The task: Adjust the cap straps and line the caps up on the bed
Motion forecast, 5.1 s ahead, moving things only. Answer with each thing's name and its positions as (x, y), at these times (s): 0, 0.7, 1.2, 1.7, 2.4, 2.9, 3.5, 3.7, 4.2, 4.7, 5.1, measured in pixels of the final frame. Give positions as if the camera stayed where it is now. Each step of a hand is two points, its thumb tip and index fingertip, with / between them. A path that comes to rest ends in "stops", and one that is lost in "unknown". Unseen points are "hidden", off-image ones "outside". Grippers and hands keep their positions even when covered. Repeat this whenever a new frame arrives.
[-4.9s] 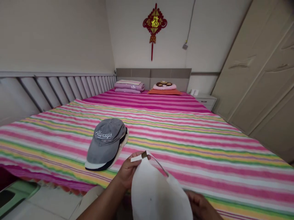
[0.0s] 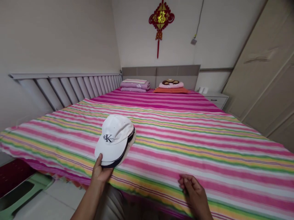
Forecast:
left hand: (105, 154)/(103, 149) (105, 156)/(105, 150) (117, 175)/(116, 172) (116, 156)/(107, 145) (131, 175)/(128, 163) (153, 196)/(153, 203) (148, 150)/(143, 165) (149, 147)/(144, 161) (141, 149)/(144, 165) (104, 165)/(106, 166) (99, 162)/(100, 162)
right hand: (184, 177)/(181, 176) (173, 191)/(172, 195) (171, 193)/(169, 195) (168, 198)/(164, 199) (169, 201)/(167, 206) (172, 198)/(170, 204) (204, 158)/(198, 176) (203, 157)/(197, 175) (185, 160)/(181, 172) (163, 187)/(163, 190) (164, 187)/(164, 193)

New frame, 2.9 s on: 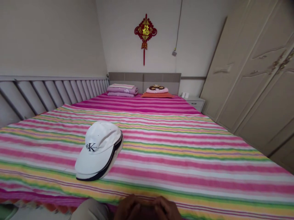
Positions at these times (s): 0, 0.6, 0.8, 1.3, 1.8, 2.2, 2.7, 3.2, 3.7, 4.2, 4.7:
white CK baseball cap: (97, 146) (97, 146) (97, 146) (97, 146) (97, 145) (97, 145) (97, 138) (146, 159) (156, 186) (156, 201) (157, 214)
left hand: (139, 202)/(140, 210) (132, 154)/(128, 171) (134, 151)/(129, 166) (126, 155)/(129, 171) (85, 178)/(88, 178) (80, 175)/(80, 175) (86, 160)/(84, 155) (132, 196)/(131, 184) (130, 184)/(137, 182) (131, 170)/(135, 167) (137, 173)/(137, 173)
right hand: (157, 200)/(156, 207) (182, 156)/(178, 174) (181, 155)/(177, 173) (166, 160)/(164, 172) (149, 190)/(149, 194) (149, 191)/(150, 197) (150, 195)/(150, 201) (169, 177)/(155, 165) (176, 167)/(165, 161) (181, 191)/(173, 182) (190, 194)/(177, 189)

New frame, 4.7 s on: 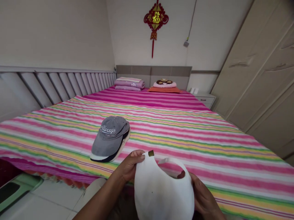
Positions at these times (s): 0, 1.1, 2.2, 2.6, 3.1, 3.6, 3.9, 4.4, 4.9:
white CK baseball cap: (163, 189) (153, 195) (154, 197) stops
left hand: (145, 158)/(145, 158) (157, 154)/(156, 155) (160, 163)/(160, 158) (159, 172)/(161, 158) (160, 170)/(163, 158) (160, 168)/(162, 157) (161, 169)/(163, 158) (160, 167)/(162, 158) (156, 164)/(159, 156)
right hand: (194, 179)/(181, 175) (189, 157)/(182, 160) (170, 165)/(175, 176) (169, 165)/(174, 175) (168, 165)/(173, 176) (167, 163)/(169, 172) (165, 163)/(167, 171) (165, 163)/(168, 170) (163, 161)/(166, 167)

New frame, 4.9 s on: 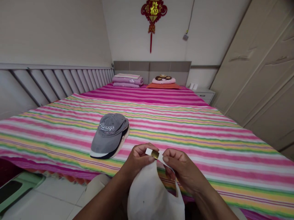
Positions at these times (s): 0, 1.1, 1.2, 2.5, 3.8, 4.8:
white CK baseball cap: (152, 193) (163, 192) (163, 192) (168, 199) (167, 198) (168, 197)
left hand: (155, 159)/(158, 151) (156, 159)/(157, 149) (156, 159)/(157, 150) (156, 159)/(158, 155) (160, 160)/(159, 154) (142, 152)/(153, 150)
right hand: (162, 156)/(165, 162) (164, 153)/(168, 159) (163, 153)/(168, 158) (164, 157)/(169, 163) (163, 156)/(168, 161) (192, 174)/(183, 166)

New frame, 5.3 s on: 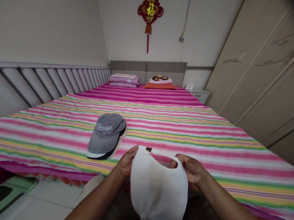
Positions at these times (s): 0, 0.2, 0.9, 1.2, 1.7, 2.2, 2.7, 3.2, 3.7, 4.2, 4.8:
white CK baseball cap: (158, 185) (163, 181) (159, 169) (160, 168) (162, 171) (169, 174) (168, 168) (180, 155) (216, 130) (214, 139) (216, 141)
left hand: (140, 151)/(142, 151) (139, 150)/(142, 147) (141, 150)/(146, 151) (142, 151)/(148, 151) (143, 151)/(149, 151) (149, 151)/(162, 156) (149, 146)/(168, 154) (154, 143)/(165, 145) (149, 155)/(154, 158) (150, 157)/(154, 159) (151, 159)/(153, 161)
right hand: (187, 163)/(172, 167) (184, 158)/(178, 162) (178, 148)/(172, 146) (186, 154)/(177, 153) (179, 156)/(176, 152) (182, 153)/(174, 151) (190, 166)/(179, 164) (201, 178)/(195, 162) (226, 151)/(225, 143) (229, 153)/(228, 151) (204, 166)/(205, 166)

